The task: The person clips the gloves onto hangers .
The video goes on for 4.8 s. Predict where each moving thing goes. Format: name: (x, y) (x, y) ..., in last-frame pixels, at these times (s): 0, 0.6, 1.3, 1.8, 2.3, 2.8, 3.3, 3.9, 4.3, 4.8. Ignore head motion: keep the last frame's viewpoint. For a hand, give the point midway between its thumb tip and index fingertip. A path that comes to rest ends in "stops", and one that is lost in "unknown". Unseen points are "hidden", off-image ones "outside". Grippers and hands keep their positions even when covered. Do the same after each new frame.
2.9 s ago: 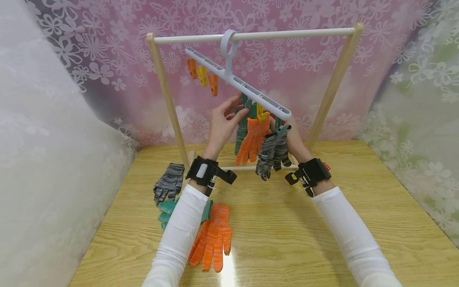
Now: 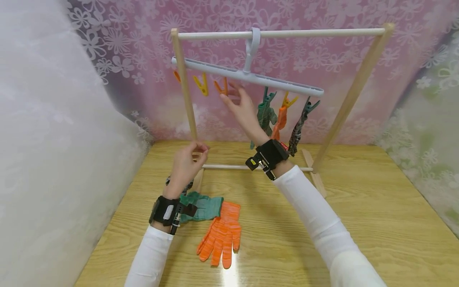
gray clip hanger: (247, 77) (247, 77) (261, 77) (265, 77) (265, 77) (267, 78) (268, 78) (269, 78) stops
orange knit glove: (223, 233) (223, 233) (223, 233) (223, 233) (223, 233) (234, 221) (238, 215) (239, 214) (242, 211) (246, 195)
left hand: (211, 151) (218, 171) (229, 187) (231, 195) (233, 205) (242, 196) (245, 189) (246, 190) (250, 185) (252, 173)
right hand: (228, 90) (224, 90) (237, 91) (242, 93) (241, 94) (240, 93) (242, 93) (249, 95) (251, 95) (256, 98)

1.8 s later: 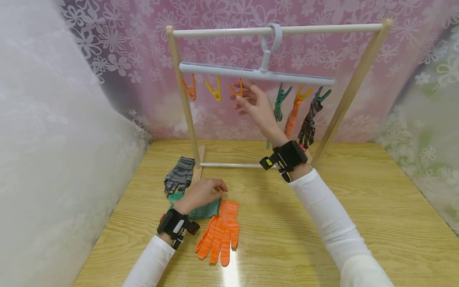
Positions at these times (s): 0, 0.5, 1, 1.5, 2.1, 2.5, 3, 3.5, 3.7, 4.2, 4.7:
orange knit glove: (221, 231) (221, 231) (232, 219) (236, 213) (238, 213) (240, 209) (244, 194) (246, 180) (244, 176) (245, 169) (251, 159)
left hand: (229, 193) (232, 203) (240, 194) (244, 188) (245, 189) (248, 183) (250, 171) (248, 162) (249, 159) (246, 150) (247, 141)
right hand: (239, 91) (238, 92) (237, 91) (239, 91) (245, 93) (248, 93) (253, 96) stops

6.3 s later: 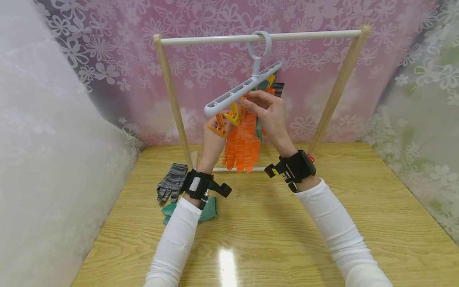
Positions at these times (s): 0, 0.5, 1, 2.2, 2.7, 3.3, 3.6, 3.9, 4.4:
orange knit glove: (243, 143) (247, 142) (253, 138) (251, 142) stops
left hand: (237, 117) (238, 114) (240, 116) (239, 125) (239, 132) (236, 145) (230, 153) (224, 166) (218, 190)
right hand: (246, 98) (248, 99) (251, 100) (244, 107) (229, 110) (234, 109) (238, 109) (242, 109) (247, 112)

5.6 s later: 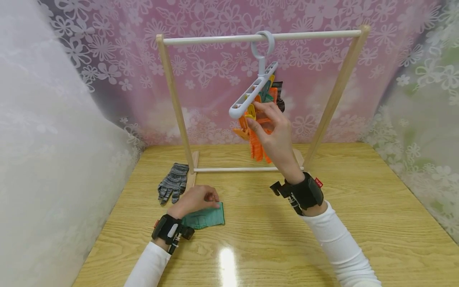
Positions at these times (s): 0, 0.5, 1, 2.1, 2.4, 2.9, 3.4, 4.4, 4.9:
green knit glove: (201, 218) (203, 218) (207, 212) (232, 180) (237, 178) (242, 166) (244, 158) (248, 154) (248, 154)
left hand: (222, 205) (223, 207) (228, 192) (237, 165) (240, 161) (240, 148) (240, 139) (240, 132) (240, 129)

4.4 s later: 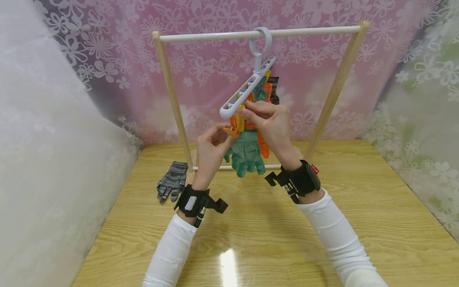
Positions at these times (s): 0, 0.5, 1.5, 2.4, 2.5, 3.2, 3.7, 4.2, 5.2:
green knit glove: (246, 151) (247, 152) (246, 148) (249, 146) (248, 145) (238, 146) stops
left hand: (238, 130) (238, 127) (236, 125) (239, 129) (239, 129) (232, 137) (233, 141) (235, 146) (202, 157)
right hand: (245, 106) (247, 106) (246, 111) (249, 115) (250, 114) (223, 124) (218, 121) (222, 122) (225, 122)

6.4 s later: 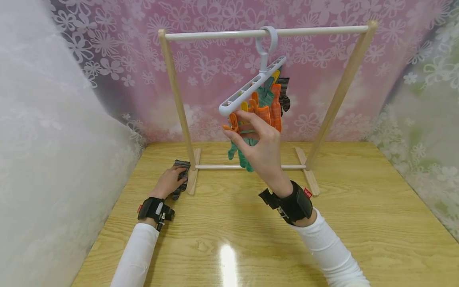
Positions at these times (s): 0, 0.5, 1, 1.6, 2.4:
gray striped glove: (179, 178) (176, 183) (174, 190) (173, 204) (173, 218)
left hand: (189, 174) (187, 179) (185, 186) (186, 197) (187, 209)

